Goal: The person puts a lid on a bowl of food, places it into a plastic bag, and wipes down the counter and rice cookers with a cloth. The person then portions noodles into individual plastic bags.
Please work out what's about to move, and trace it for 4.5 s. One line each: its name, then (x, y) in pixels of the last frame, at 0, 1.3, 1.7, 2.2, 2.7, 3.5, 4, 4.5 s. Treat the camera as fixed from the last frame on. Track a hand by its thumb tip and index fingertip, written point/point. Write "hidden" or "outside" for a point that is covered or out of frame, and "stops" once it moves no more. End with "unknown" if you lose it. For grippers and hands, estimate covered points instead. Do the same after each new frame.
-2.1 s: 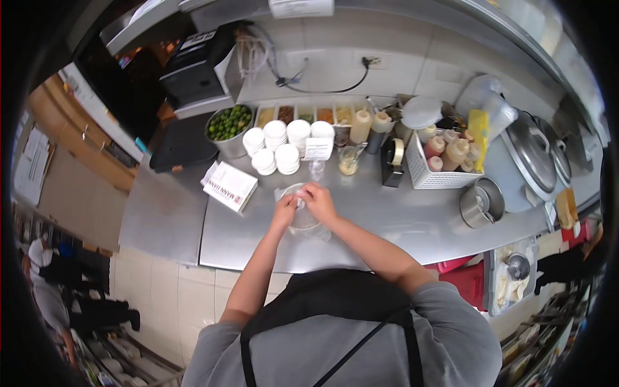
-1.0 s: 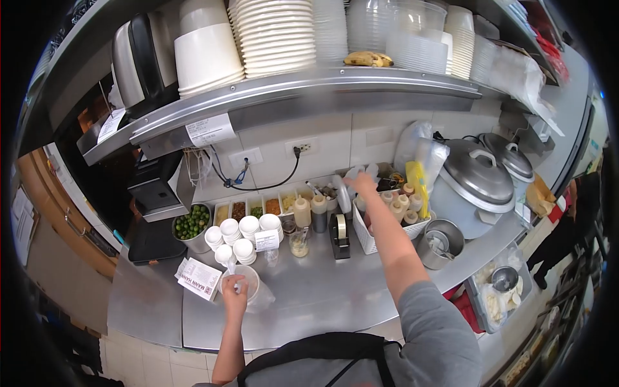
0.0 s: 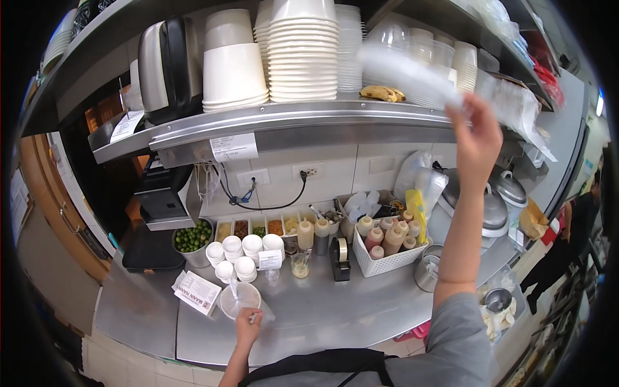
left hand: (261, 315)/(260, 313) (290, 322)/(290, 319) (361, 345)/(361, 342) outside/(426, 385) (414, 364)/(410, 362) (529, 336)/(526, 335) (543, 299)/(541, 299) (543, 272)/(540, 272)
right hand: (449, 110)/(457, 98) (425, 219)/(423, 205) outside outside outside/(517, 384) (556, 338)/(556, 335) (565, 298)/(565, 297) (564, 269)/(564, 269)

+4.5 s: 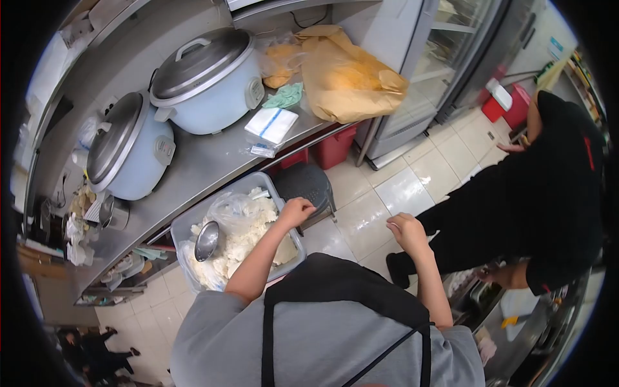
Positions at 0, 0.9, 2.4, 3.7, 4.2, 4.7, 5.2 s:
green cloth: (284, 96) (285, 94) (205, 187) (182, 147) (179, 147) (144, 225) (141, 189)
left hand: (314, 209)/(311, 208) (288, 99)/(287, 97) (206, 177)/(211, 174) (196, 140)/(188, 136) (192, 141)/(185, 136) (146, 216)/(139, 219) (138, 183)/(133, 192)
right hand: (390, 226)/(392, 224) (348, 93)/(347, 92) (294, 97)/(289, 96) (280, 103)/(278, 103) (290, 105)/(288, 104) (275, 105)/(273, 105) (275, 102)/(272, 101)

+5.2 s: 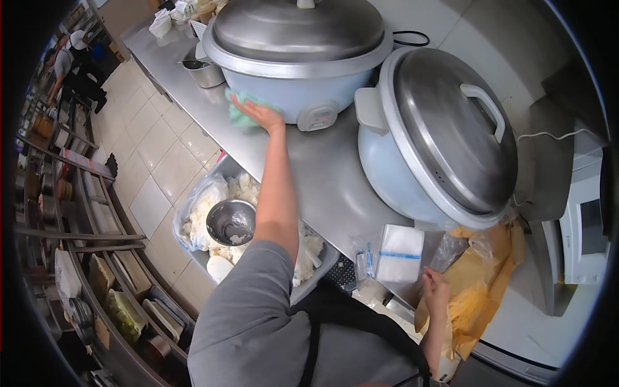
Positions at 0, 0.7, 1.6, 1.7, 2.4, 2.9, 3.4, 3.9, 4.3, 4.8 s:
green cloth: (246, 109) (284, 122) (363, 166) (358, 188) (407, 197) (414, 202) (443, 206) (430, 242) (320, 192) (319, 196)
left hand: (251, 101)/(236, 97) (278, 115)/(278, 113) (390, 189)/(379, 176) (385, 192)/(382, 182) (443, 208)/(444, 194) (455, 217)/(450, 207) (445, 227)/(450, 215) (455, 248)/(448, 237) (381, 207)/(376, 205) (364, 245)/(368, 242)
right hand: (426, 277)/(428, 269) (426, 286)/(428, 278) (454, 307)/(458, 299) (456, 312)/(459, 304) (468, 324)/(472, 317) (463, 335)/(467, 329) (467, 328)/(471, 322) (466, 332)/(470, 326) (469, 321)/(472, 313) (458, 305)/(458, 296)

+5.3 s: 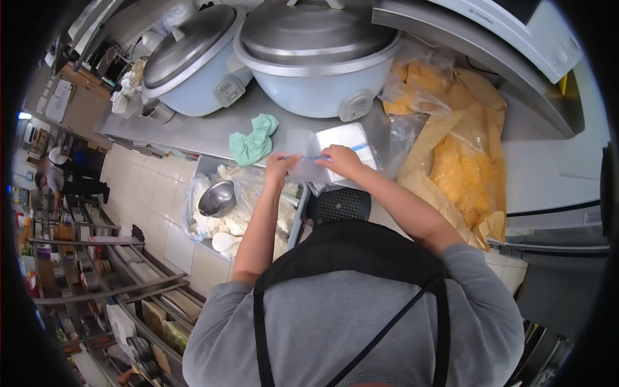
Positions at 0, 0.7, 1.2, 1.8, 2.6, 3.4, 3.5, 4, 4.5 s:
small clear plastic bag: (305, 158) (290, 160) (328, 152) (366, 116) (281, 117) (474, 140) (484, 155) (482, 151) (484, 156)
bundle of yellow noodles: hidden hidden hidden hidden (487, 156) (475, 178) (472, 182) (477, 145) (481, 162)
left hand: (295, 156)/(294, 156) (270, 142)/(274, 137) (348, 140)/(344, 137) (351, 107)/(356, 92) (261, 115)/(258, 103) (485, 136)/(480, 130) (491, 147)/(486, 144) (495, 171)/(492, 166) (494, 131)/(499, 131)
right hand: (324, 165)/(328, 161) (330, 166)/(325, 163) (345, 148)/(351, 149) (466, 135)/(465, 130) (492, 154)/(495, 144) (484, 175)/(475, 168) (478, 174)/(469, 169) (474, 151)/(472, 143) (483, 137)/(479, 131)

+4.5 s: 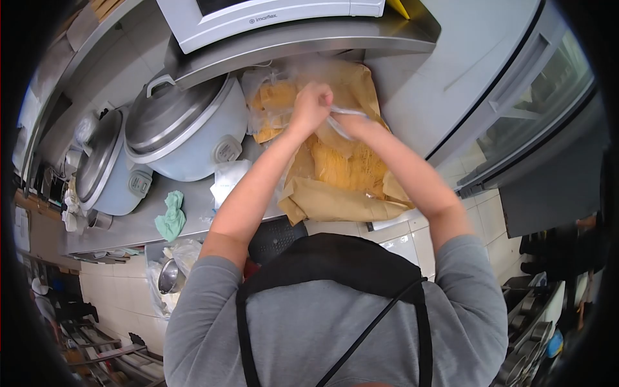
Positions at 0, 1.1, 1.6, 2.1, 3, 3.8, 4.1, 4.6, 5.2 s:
small clear plastic bag: (336, 131) (328, 148) (325, 154) (321, 149) (322, 154) (326, 137) (332, 145) stops
bundle of yellow noodles: (336, 137) (328, 153) (325, 155) (322, 156) (320, 157) (326, 144) (331, 152) stops
left hand: (324, 104)/(328, 101) (324, 127)/(321, 121) (313, 145)/(305, 135) (317, 134)/(314, 113) (326, 142)/(320, 135) (327, 117)/(326, 93) (325, 131)/(325, 106) (338, 121)/(334, 122) (322, 134)/(320, 114)
right hand: (329, 114)/(327, 112) (332, 104)/(329, 101) (356, 83)/(354, 82) (337, 142)/(329, 121) (372, 34)/(362, 27) (351, 134)/(351, 119) (352, 114)/(351, 114) (345, 108)/(343, 107) (356, 136)/(353, 129)

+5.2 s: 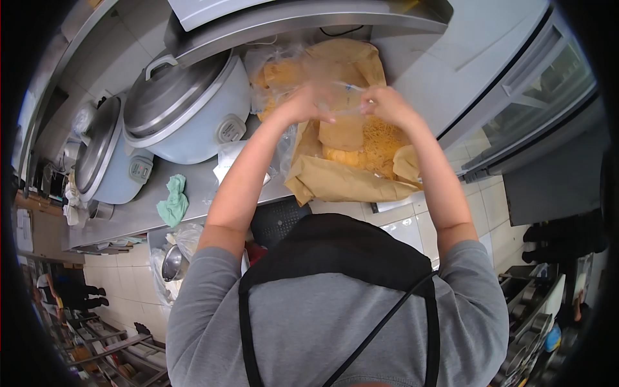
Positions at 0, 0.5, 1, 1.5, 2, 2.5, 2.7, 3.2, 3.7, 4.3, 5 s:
small clear plastic bag: (341, 120) (306, 97) (287, 70) (280, 74) stops
bundle of yellow noodles: (341, 133) (301, 123) (289, 72) (280, 75) stops
small clear plastic bag: hidden hidden hidden hidden (227, 160) (238, 167) (238, 155) (277, 104) (290, 126) (235, 142) (240, 141)
bundle of yellow noodles: hidden hidden hidden hidden hidden hidden hidden hidden (342, 137) (338, 136) (350, 109)
left hand: (332, 110)/(330, 90) (293, 63)/(296, 68) (281, 39)/(282, 34) (250, 129)/(250, 129) (181, 201)/(173, 201) (256, 154)/(249, 149) (219, 129)/(217, 124) (237, 131)/(254, 126) (302, 137)/(299, 132) (232, 159)/(229, 146) (230, 155)/(228, 143)
right hand: (367, 113)/(364, 106) (385, 96)/(384, 81) (386, 119)/(384, 115) (382, 128)/(380, 126) (326, 125)/(326, 122) (258, 143)/(250, 125) (254, 131)/(255, 129) (317, 85)/(315, 86) (295, 146)/(303, 146) (335, 117)/(344, 117) (356, 91)/(356, 90)

